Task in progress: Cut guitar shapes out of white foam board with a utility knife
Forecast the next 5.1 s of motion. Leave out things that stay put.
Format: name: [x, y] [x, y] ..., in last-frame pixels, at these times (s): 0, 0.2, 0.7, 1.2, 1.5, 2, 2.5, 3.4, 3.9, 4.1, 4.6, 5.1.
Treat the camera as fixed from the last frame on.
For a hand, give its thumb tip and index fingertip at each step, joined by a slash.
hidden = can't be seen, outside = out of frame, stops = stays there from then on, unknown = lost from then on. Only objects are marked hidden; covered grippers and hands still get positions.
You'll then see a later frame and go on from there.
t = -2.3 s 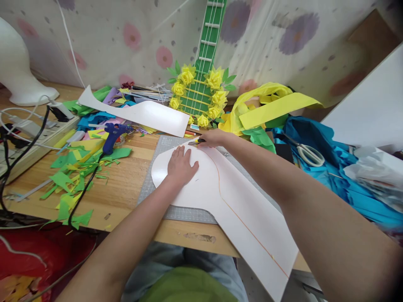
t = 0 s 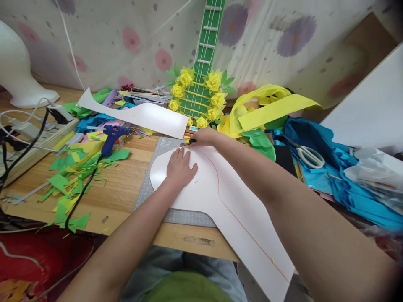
yellow and black utility knife: [191, 141] [193, 141] [191, 142] [192, 142] [195, 142] [197, 142] [197, 143] [195, 141] [198, 142] [198, 142] [200, 143] [203, 144]
right hand: [189, 147]/[194, 144] [191, 147]/[196, 144] [189, 148]/[193, 145] [191, 147]/[195, 143] [193, 148]/[196, 143] [194, 148]/[198, 143] [193, 149]/[196, 145] [195, 148]/[202, 145] [196, 148]/[200, 143] [197, 148]/[201, 144] [197, 149]/[204, 147] [200, 151]/[208, 149]

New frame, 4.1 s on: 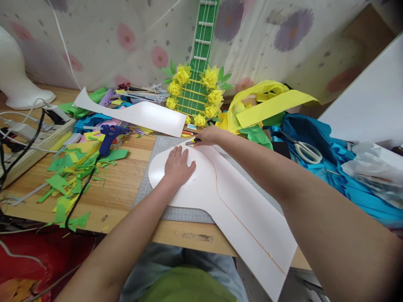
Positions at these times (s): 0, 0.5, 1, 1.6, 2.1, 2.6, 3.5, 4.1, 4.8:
yellow and black utility knife: [196, 140] [197, 141] [201, 142] [202, 143] [204, 145] [208, 147] [211, 153] [214, 156] [192, 146]
white foam board with guitar outline: [215, 194] [216, 193] [216, 192] [216, 192] [216, 192] [216, 192] [215, 192] [215, 191] [199, 175]
left hand: [193, 161]/[187, 150] [193, 161]/[187, 150] [194, 161]/[186, 150] [193, 162]/[186, 150] [194, 162]/[186, 150] [194, 161]/[187, 151] [194, 162]/[187, 152] [192, 162]/[186, 152] [178, 154]/[175, 144]
right hand: [194, 146]/[199, 141] [195, 147]/[202, 145] [198, 148]/[206, 147] [199, 150]/[210, 152] [201, 151]/[210, 152] [203, 153]/[213, 155] [207, 159]/[219, 167] [209, 161]/[220, 169] [188, 152]/[197, 153]

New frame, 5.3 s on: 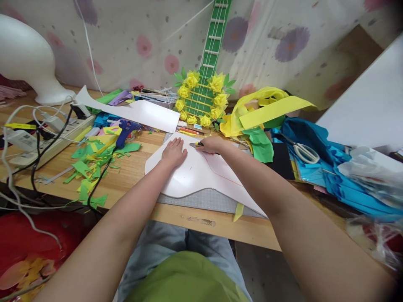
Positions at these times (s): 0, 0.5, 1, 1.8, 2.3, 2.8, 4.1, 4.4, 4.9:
yellow and black utility knife: [200, 144] [202, 146] [205, 148] [208, 152] [209, 152] [192, 141] [195, 146] [197, 146] [199, 150]
white foam board with guitar outline: [203, 170] [204, 170] [205, 170] [205, 171] [204, 173] [192, 160] stops
right hand: [195, 149]/[204, 151] [198, 152]/[209, 155] [201, 153]/[211, 158] [204, 157]/[215, 166] [204, 158]/[216, 163] [189, 147]/[199, 150] [192, 150]/[202, 154] [194, 152]/[203, 156] [196, 155]/[204, 162]

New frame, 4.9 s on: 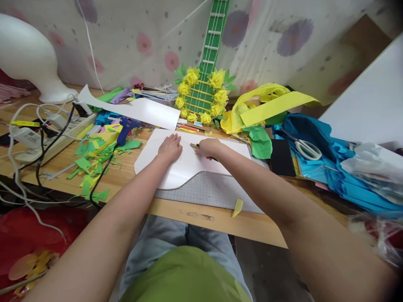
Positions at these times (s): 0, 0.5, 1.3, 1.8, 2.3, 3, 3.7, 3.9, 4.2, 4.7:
yellow and black utility knife: [198, 147] [199, 148] [203, 152] [205, 153] [208, 154] [211, 154] [212, 155] [213, 154] [211, 156] [207, 156]
right hand: [196, 152]/[204, 158] [198, 154]/[205, 161] [200, 159]/[209, 166] [202, 161]/[214, 166] [207, 162]/[218, 167] [208, 162]/[223, 165] [211, 161]/[221, 160] [213, 161]/[222, 160] [210, 161]/[216, 160] [205, 161]/[211, 159]

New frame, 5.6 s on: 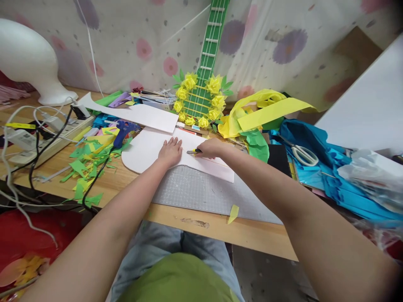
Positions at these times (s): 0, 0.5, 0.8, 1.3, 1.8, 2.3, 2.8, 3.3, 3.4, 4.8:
yellow and black utility knife: [197, 151] [200, 153] [202, 153] [205, 155] [207, 155] [210, 156] [213, 158] [218, 159] [218, 159] [232, 164]
right hand: [195, 157]/[202, 156] [198, 158]/[206, 158] [200, 159]/[207, 158] [203, 159]/[208, 156] [205, 160]/[210, 157] [208, 161]/[213, 159] [212, 162]/[217, 160] [216, 163]/[222, 161] [217, 164]/[223, 162] [230, 168]/[235, 165]

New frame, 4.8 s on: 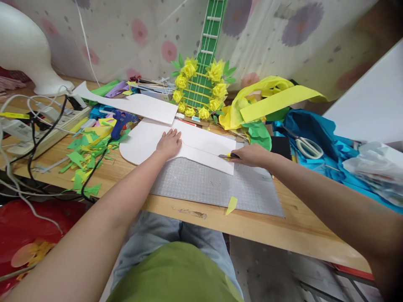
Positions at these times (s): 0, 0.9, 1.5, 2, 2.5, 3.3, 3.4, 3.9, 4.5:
yellow and black utility knife: [232, 156] [248, 161] [248, 152] [225, 138] [219, 135] [225, 135] [226, 134] [232, 138] [236, 142]
white foam board with guitar outline: [176, 143] [176, 144] [176, 146] [181, 153] [183, 153] [189, 156] [190, 156] [196, 160] [199, 164]
right hand: [229, 160]/[235, 158] [245, 165]/[250, 164] [243, 158]/[248, 156] [217, 144]/[224, 140] [213, 142]/[223, 144] [218, 142]/[227, 144] [219, 143]/[228, 144] [225, 146]/[235, 148] [228, 151]/[235, 150]

